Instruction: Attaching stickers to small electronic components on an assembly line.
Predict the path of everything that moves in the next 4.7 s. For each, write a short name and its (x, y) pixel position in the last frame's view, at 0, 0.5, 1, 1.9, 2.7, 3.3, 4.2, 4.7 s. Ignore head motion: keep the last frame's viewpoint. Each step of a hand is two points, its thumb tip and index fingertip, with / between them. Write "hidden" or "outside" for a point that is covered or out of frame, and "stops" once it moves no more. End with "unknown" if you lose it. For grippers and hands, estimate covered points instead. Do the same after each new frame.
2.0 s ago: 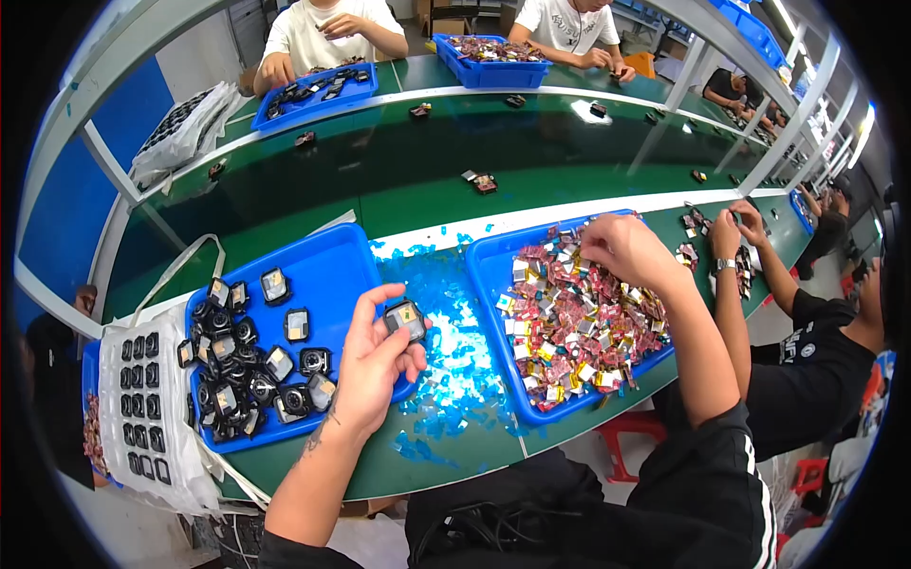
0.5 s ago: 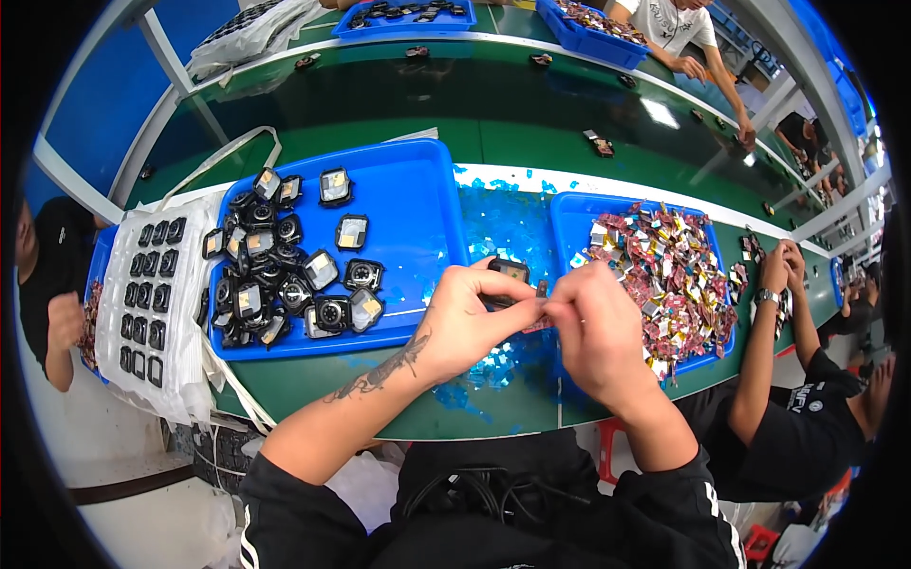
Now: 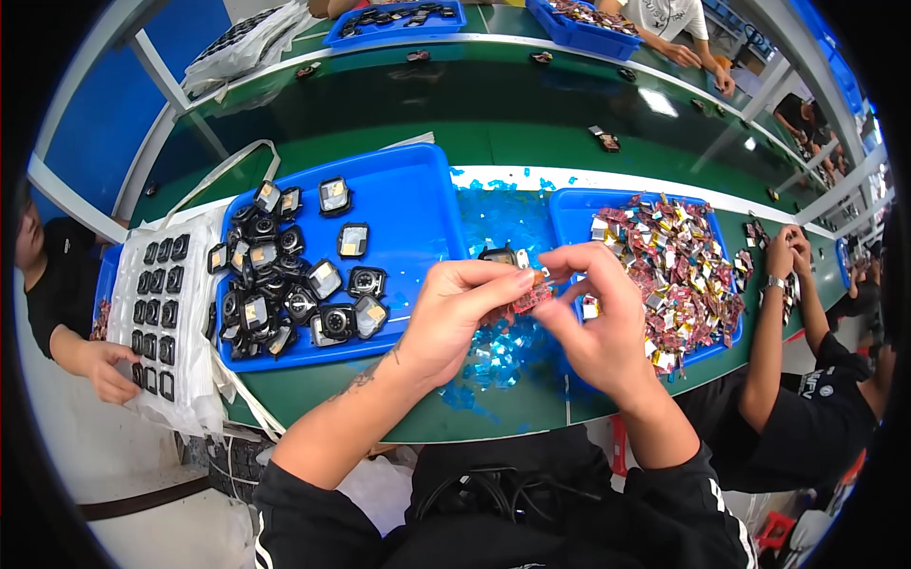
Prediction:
black watch casing: (498, 262) (501, 262) (490, 260) (506, 268) (509, 281) (498, 268) (508, 303) (515, 282)
red circuit board with battery: (530, 294) (530, 299) (532, 288) (558, 295) (560, 296) (541, 305) (557, 312) (577, 303)
left hand: (519, 273)/(534, 285) (514, 274)/(535, 280) (524, 283)/(533, 284) (539, 306)/(544, 275) (538, 318)/(543, 286) (524, 303)/(536, 246) (532, 317)/(540, 260) (507, 272)/(520, 249)
right hand: (545, 291)/(547, 262) (543, 296)/(543, 256) (543, 301)/(553, 251) (572, 291)/(569, 238) (582, 285)/(568, 262) (554, 304)/(556, 270) (563, 302)/(553, 290) (568, 311)/(581, 285)

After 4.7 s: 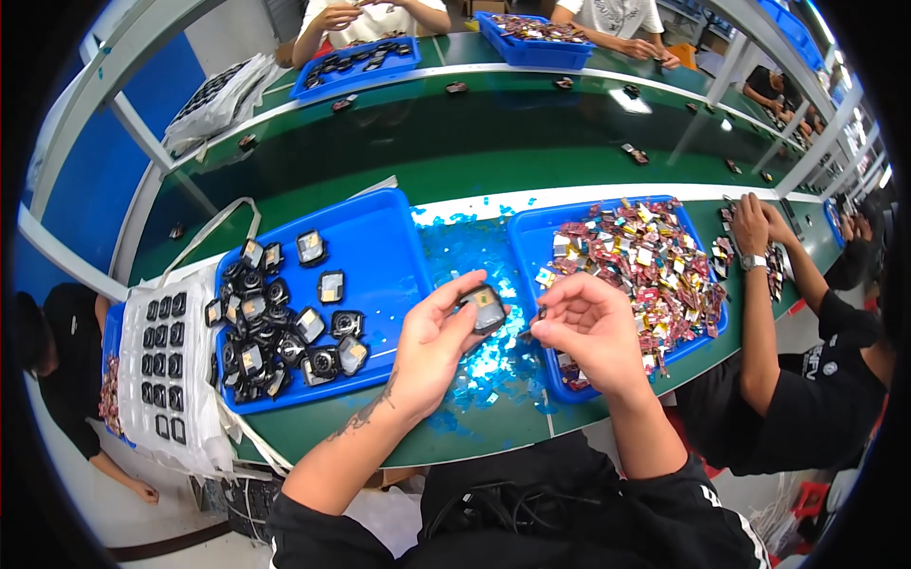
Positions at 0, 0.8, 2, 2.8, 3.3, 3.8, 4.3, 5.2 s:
black watch casing: (483, 309) (494, 305) (518, 306) (508, 298) (507, 319) (507, 316) (493, 321) (512, 171)
red circuit board with battery: (541, 321) (513, 331) (515, 342) (521, 337) (533, 325) (525, 315) (514, 316) (510, 162)
black watch casing: (332, 287) (332, 287) (332, 287) (332, 287) (332, 287) (332, 287) (332, 287) (418, 271)
left hand: (472, 301)/(485, 276) (495, 318)/(495, 285) (496, 338)/(504, 295) (491, 335)/(510, 305) (509, 346)/(516, 335) (510, 343)/(513, 300) (507, 337)/(491, 273) (419, 272)/(419, 268)
right hand: (533, 330)/(543, 303) (519, 322)/(517, 307) (516, 327)/(531, 325) (533, 335)/(533, 316) (541, 343)/(539, 328) (525, 331)/(548, 310) (518, 326)/(530, 288) (448, 245)/(443, 231)

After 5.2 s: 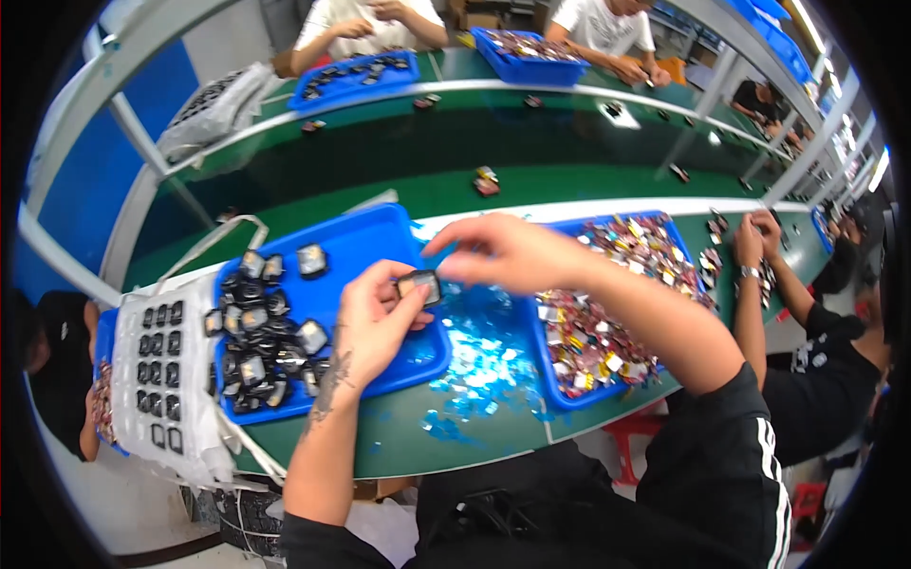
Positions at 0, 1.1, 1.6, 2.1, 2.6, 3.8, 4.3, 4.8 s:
black watch casing: (419, 287) (455, 314) (469, 334) (470, 338) (457, 327) (492, 308) (496, 316) (493, 306)
red circuit board with battery: hidden (565, 335) (518, 342) (524, 352) (501, 320) (500, 340) (501, 353) (497, 348)
left hand: (418, 288)/(418, 284) (470, 315)/(479, 298) (514, 365)/(508, 347) (511, 361)/(506, 346) (495, 336)/(493, 324) (490, 339)/(488, 278) (490, 344)/(490, 282) (484, 331)/(474, 267)
right hand: (447, 262)/(441, 248) (573, 325)/(575, 322) (524, 338)/(515, 319) (526, 339)/(522, 351) (517, 337)/(509, 322) (501, 323)/(502, 312) (502, 326)/(522, 325) (496, 366)/(519, 340)

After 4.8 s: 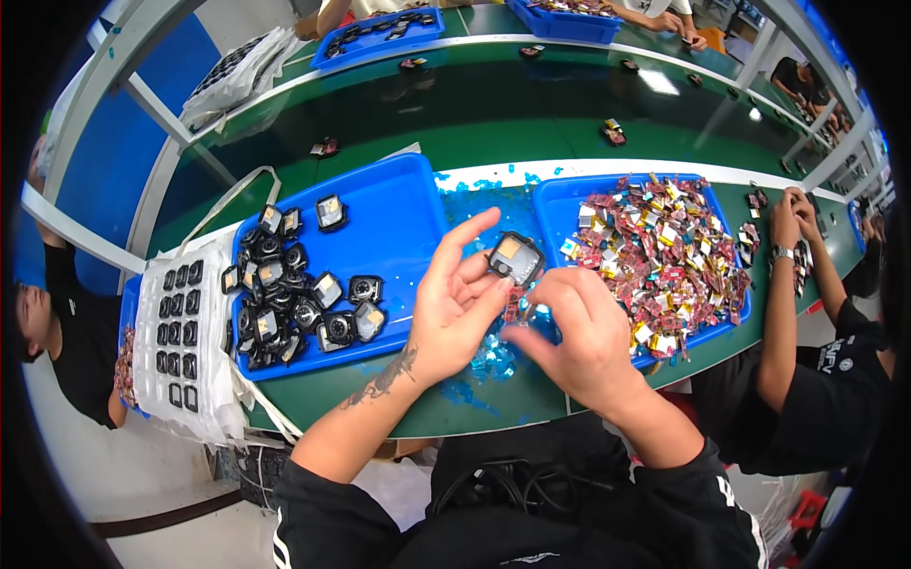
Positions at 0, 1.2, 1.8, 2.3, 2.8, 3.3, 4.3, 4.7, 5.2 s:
black watch casing: (515, 259) (523, 285) (487, 272) (361, 292) (547, 140) (553, 129) stops
red circuit board with battery: (518, 306) (534, 303) (500, 294) (402, 308) (536, 130) (546, 121) stops
black watch casing: (326, 290) (326, 290) (326, 290) (326, 290) (372, 271) (432, 249) (454, 261) (461, 261) (453, 272)
left hand: (504, 285)/(496, 216) (525, 316)/(539, 298) (520, 308)/(539, 268) (516, 292)/(505, 217) (401, 311)/(364, 276) (433, 248)/(432, 234) (465, 246)/(464, 233) (479, 253)/(476, 228) (490, 265)/(501, 254)
right hand: (516, 325)/(540, 298) (556, 309)/(555, 289) (548, 296)/(556, 257) (540, 279)/(537, 230) (543, 155)/(557, 139) (590, 175)/(595, 171) (619, 227)/(619, 210) (613, 254)/(612, 237) (620, 248)/(621, 242)

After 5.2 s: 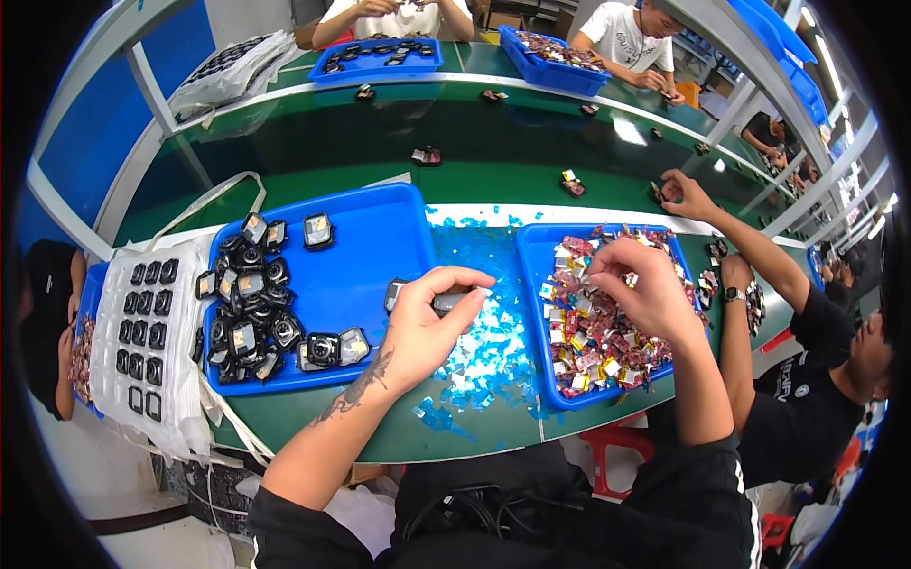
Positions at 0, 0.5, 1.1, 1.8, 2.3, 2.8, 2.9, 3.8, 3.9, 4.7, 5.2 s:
black watch casing: (451, 300) (475, 315) (460, 309) (489, 304) (507, 297) (521, 300) (520, 299) (527, 308) (529, 310) (513, 306) (522, 324)
red circuit board with battery: (587, 283) (525, 323) (500, 290) (492, 348) (515, 325) (523, 341) (519, 342) (520, 351) (523, 355) (532, 337) (541, 353)
left hand: (481, 297)/(490, 287) (516, 340)/(518, 324) (504, 303)/(504, 303) (484, 304)/(485, 263) (501, 316)/(509, 277) (507, 334)/(519, 284) (505, 333)/(517, 284) (508, 334)/(523, 291) (510, 336)/(527, 294) (503, 341)/(527, 319) (509, 352)/(528, 336)
right hand: (597, 289)/(598, 283) (537, 323)/(543, 312) (541, 321)/(538, 303) (509, 331)/(518, 316) (526, 315)/(527, 303) (525, 322)/(527, 314) (525, 321)/(527, 313) (527, 323)/(552, 313) (526, 323)/(557, 315) (563, 326)/(563, 308) (546, 348)/(545, 348)

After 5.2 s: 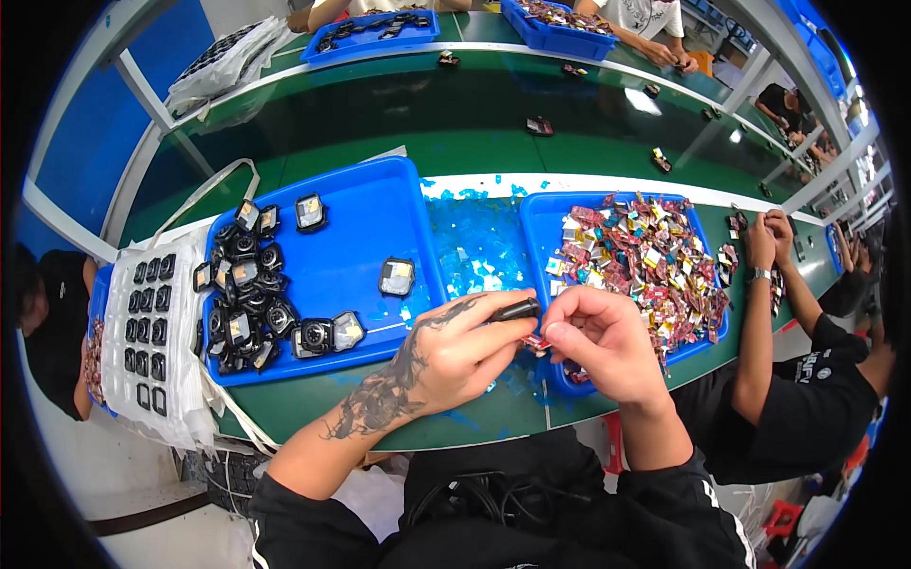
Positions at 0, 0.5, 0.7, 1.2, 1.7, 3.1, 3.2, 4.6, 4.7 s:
black watch casing: (515, 310) (510, 318) (510, 300) (507, 304) (517, 299) (514, 149) stops
red circuit board with battery: (537, 344) (531, 332) (528, 322) (519, 322) (528, 326) (523, 153) stops
black watch casing: (397, 277) (397, 277) (397, 277) (397, 277) (397, 277) (433, 251) (438, 249) (507, 309) (506, 308)
red circuit board with battery: hidden hidden hidden hidden hidden (576, 269) (576, 269) (539, 320) (538, 319)
left hand: (509, 337)/(529, 319) (514, 341)/(517, 339) (517, 333)/(531, 316) (512, 319)/(521, 272) (519, 323)/(523, 272) (439, 246)/(435, 229) (443, 249)/(440, 226) (529, 338)/(531, 325) (527, 337)/(530, 324)
right hand: (549, 333)/(548, 333) (543, 326)/(549, 314) (535, 324)/(548, 301) (526, 315)/(550, 300) (533, 321)/(555, 286) (584, 286)/(588, 274) (584, 286)/(589, 272) (542, 309)/(547, 299) (543, 308)/(547, 300)

